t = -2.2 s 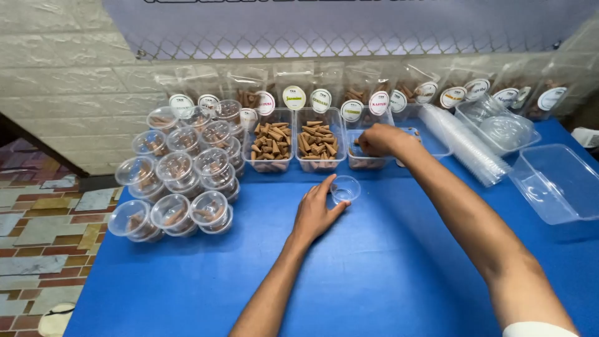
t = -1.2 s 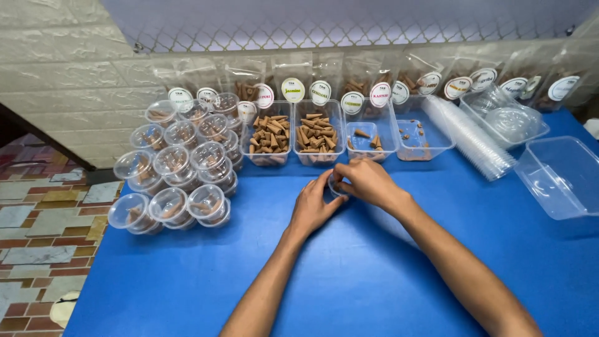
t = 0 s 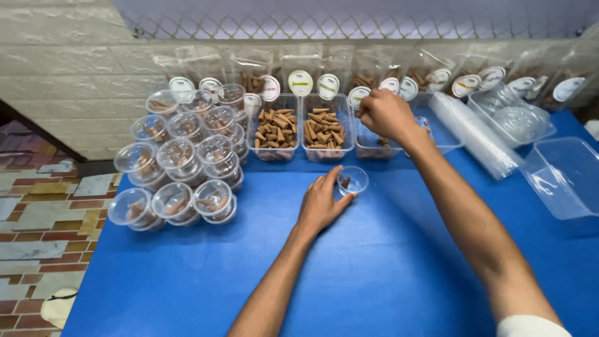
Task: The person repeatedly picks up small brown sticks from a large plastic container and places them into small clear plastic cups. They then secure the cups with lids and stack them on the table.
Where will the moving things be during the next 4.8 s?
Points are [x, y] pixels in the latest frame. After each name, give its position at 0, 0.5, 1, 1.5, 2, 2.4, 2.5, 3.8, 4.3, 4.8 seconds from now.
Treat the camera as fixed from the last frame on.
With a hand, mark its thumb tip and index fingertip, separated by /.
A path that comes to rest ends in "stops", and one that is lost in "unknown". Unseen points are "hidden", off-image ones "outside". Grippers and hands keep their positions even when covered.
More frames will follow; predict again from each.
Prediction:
brown incense cone: [359, 114] [359, 174] [354, 177] [350, 179] stops
right hand: [364, 115]/[365, 114] [367, 172]/[367, 171] [360, 177]/[351, 167] [368, 155]/[362, 146] [382, 137]/[372, 136] [379, 131]/[375, 131] [377, 127]/[374, 125] [355, 179]/[346, 167] [374, 136]/[371, 131] [360, 140]/[354, 137]

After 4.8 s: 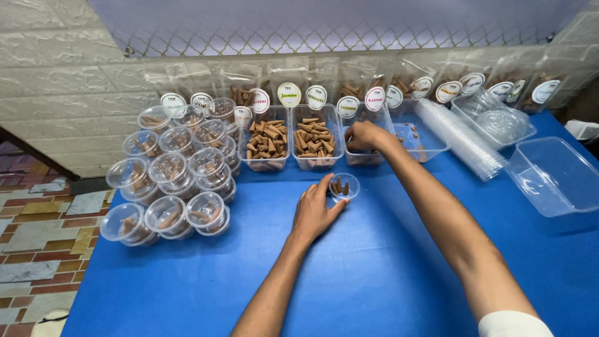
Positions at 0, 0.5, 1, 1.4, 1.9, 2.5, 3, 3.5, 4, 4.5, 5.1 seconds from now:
small clear plastic cup: [343, 187] [343, 187] [342, 186] [338, 186] [338, 187] [345, 187] [418, 190] [477, 179] [475, 176] [472, 175] [466, 184]
round clear plastic lid: hidden hidden hidden hidden hidden hidden hidden hidden hidden [485, 95] [493, 158]
brown incense cone: [333, 187] [333, 187] [333, 187] [334, 187] [335, 187] [336, 187] [409, 188] [469, 174] hidden hidden hidden
brown incense cone: [339, 185] [339, 185] [339, 185] [340, 186] [341, 186] [342, 187] [417, 190] [476, 176] hidden hidden hidden
brown incense cone: [346, 189] [346, 189] [346, 189] [347, 189] [347, 190] [348, 190] [419, 194] [480, 181] [477, 178] [475, 176] [470, 185]
brown incense cone: hidden [349, 138] [350, 126] [340, 190] [345, 188] [352, 185] [428, 192] hidden hidden hidden hidden
left hand: [345, 204]/[332, 175] [345, 204]/[332, 176] [343, 202]/[330, 174] [343, 203]/[332, 174] [344, 202]/[332, 173] [345, 203]/[334, 174] [426, 208]/[415, 175] [484, 193]/[473, 164] [477, 192]/[467, 162] [476, 188]/[465, 160] [470, 198]/[462, 168]
right hand: [349, 147]/[343, 145] [347, 150]/[346, 143] [355, 121]/[355, 114] [346, 191]/[346, 188] [351, 188]/[347, 182] [353, 203]/[354, 173] [424, 206]/[433, 176] [483, 195]/[495, 173] [505, 154]/[505, 142] [473, 106]/[474, 110] [488, 149]/[489, 143]

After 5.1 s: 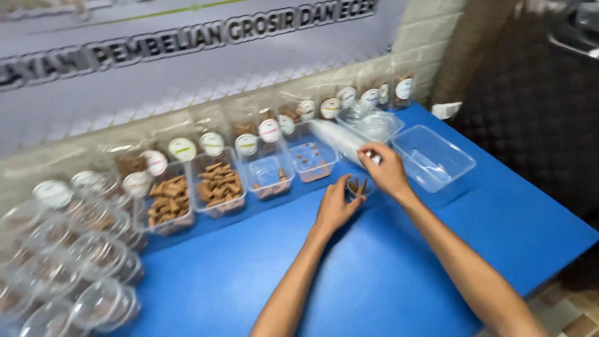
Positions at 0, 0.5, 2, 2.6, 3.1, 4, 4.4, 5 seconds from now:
small clear plastic cup: [358, 188] [258, 235] [250, 238] stops
round clear plastic lid: [367, 161] [266, 221] [260, 254] [263, 256] [262, 255] [259, 251] [265, 257] [265, 254]
brown incense cone: [361, 188] [261, 236] [254, 237] stops
left hand: [364, 199]/[350, 175] [266, 249]/[246, 223] [257, 253]/[254, 254] [259, 252]/[254, 248] [251, 250]/[249, 252] [245, 250]/[243, 254] [260, 254]/[256, 255] [256, 254]/[249, 251]
right hand: [360, 154]/[359, 150] [279, 218]/[276, 212] [265, 247]/[263, 244] [268, 241]/[265, 239] [267, 239]/[264, 235] [271, 237]/[270, 229] [266, 249]/[261, 247] [271, 238]/[267, 236]

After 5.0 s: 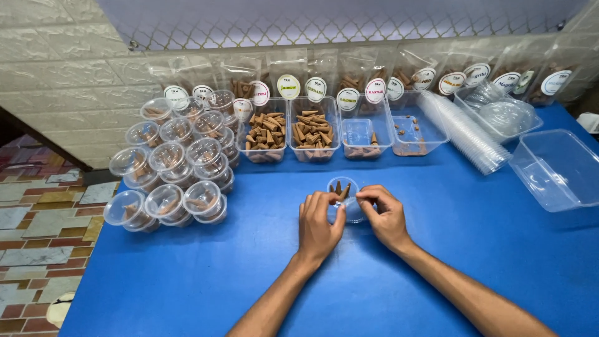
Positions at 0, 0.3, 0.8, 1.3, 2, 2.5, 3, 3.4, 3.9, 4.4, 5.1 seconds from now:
round clear plastic lid: [351, 210] [351, 212] [350, 214] [347, 211] [374, 178] [347, 193] [345, 194] [348, 193] stops
left hand: [343, 207]/[339, 202] [343, 205]/[341, 207] [350, 210]/[345, 204] [342, 200]/[339, 202] [349, 207]/[328, 176] [355, 215]/[342, 181] [352, 214]/[342, 189] [348, 211]/[341, 190] [347, 206]/[338, 188] [347, 203]/[338, 186] [344, 203]/[342, 195]
right hand: [360, 198]/[357, 194] [357, 200]/[356, 194] [353, 206]/[352, 201] [355, 202]/[354, 196] [386, 178]/[387, 174] [354, 199]/[353, 193] [354, 204]/[355, 203] [358, 206]/[356, 201] [355, 204]/[356, 193] stops

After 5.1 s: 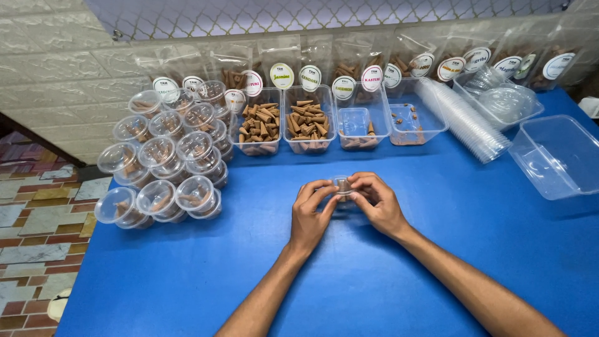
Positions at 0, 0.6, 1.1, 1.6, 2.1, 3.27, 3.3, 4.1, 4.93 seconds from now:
small clear plastic cup: [343, 188] [340, 188] [329, 186] [244, 171] [98, 199] stops
round clear plastic lid: [343, 183] [340, 185] [329, 182] [242, 165] [94, 194] stops
left hand: [339, 197]/[338, 188] [341, 199]/[334, 179] [332, 198]/[320, 175] [242, 186]/[228, 162] [94, 212]/[69, 197] [320, 220]/[321, 205] [327, 219]/[327, 203] [474, 179]/[488, 158] [496, 177]/[507, 154]
right hand: [352, 194]/[354, 187] [347, 195]/[345, 180] [337, 199]/[336, 174] [257, 187]/[253, 160] [105, 212]/[92, 190] [330, 211]/[323, 201] [335, 210]/[328, 200] [514, 159]/[509, 153] [516, 145]/[514, 148]

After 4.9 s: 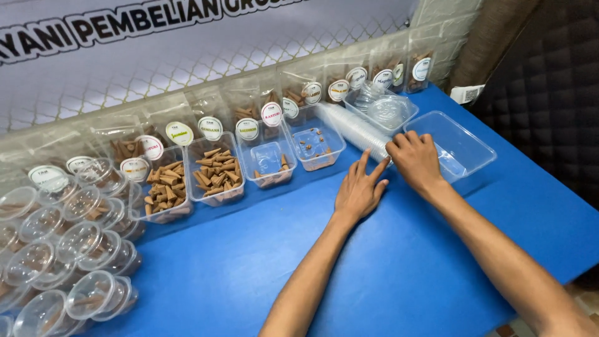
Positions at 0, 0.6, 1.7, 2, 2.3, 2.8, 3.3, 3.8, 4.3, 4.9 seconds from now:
small clear plastic cup: [390, 156] [393, 159] [239, 224] stops
brown incense cone: hidden hidden hidden hidden hidden [249, 154] [235, 220] stops
left hand: [387, 182]/[388, 158] [386, 189]/[383, 160] [247, 239]/[230, 209] [247, 239]/[227, 208] stops
right hand: [395, 148]/[394, 152] [401, 164]/[395, 166] [242, 223]/[239, 211] [241, 156]/[237, 153] [271, 170]/[265, 171] [253, 159]/[250, 159] [235, 224]/[232, 222] [234, 225]/[231, 217] [257, 167]/[256, 168] [262, 171]/[258, 172]

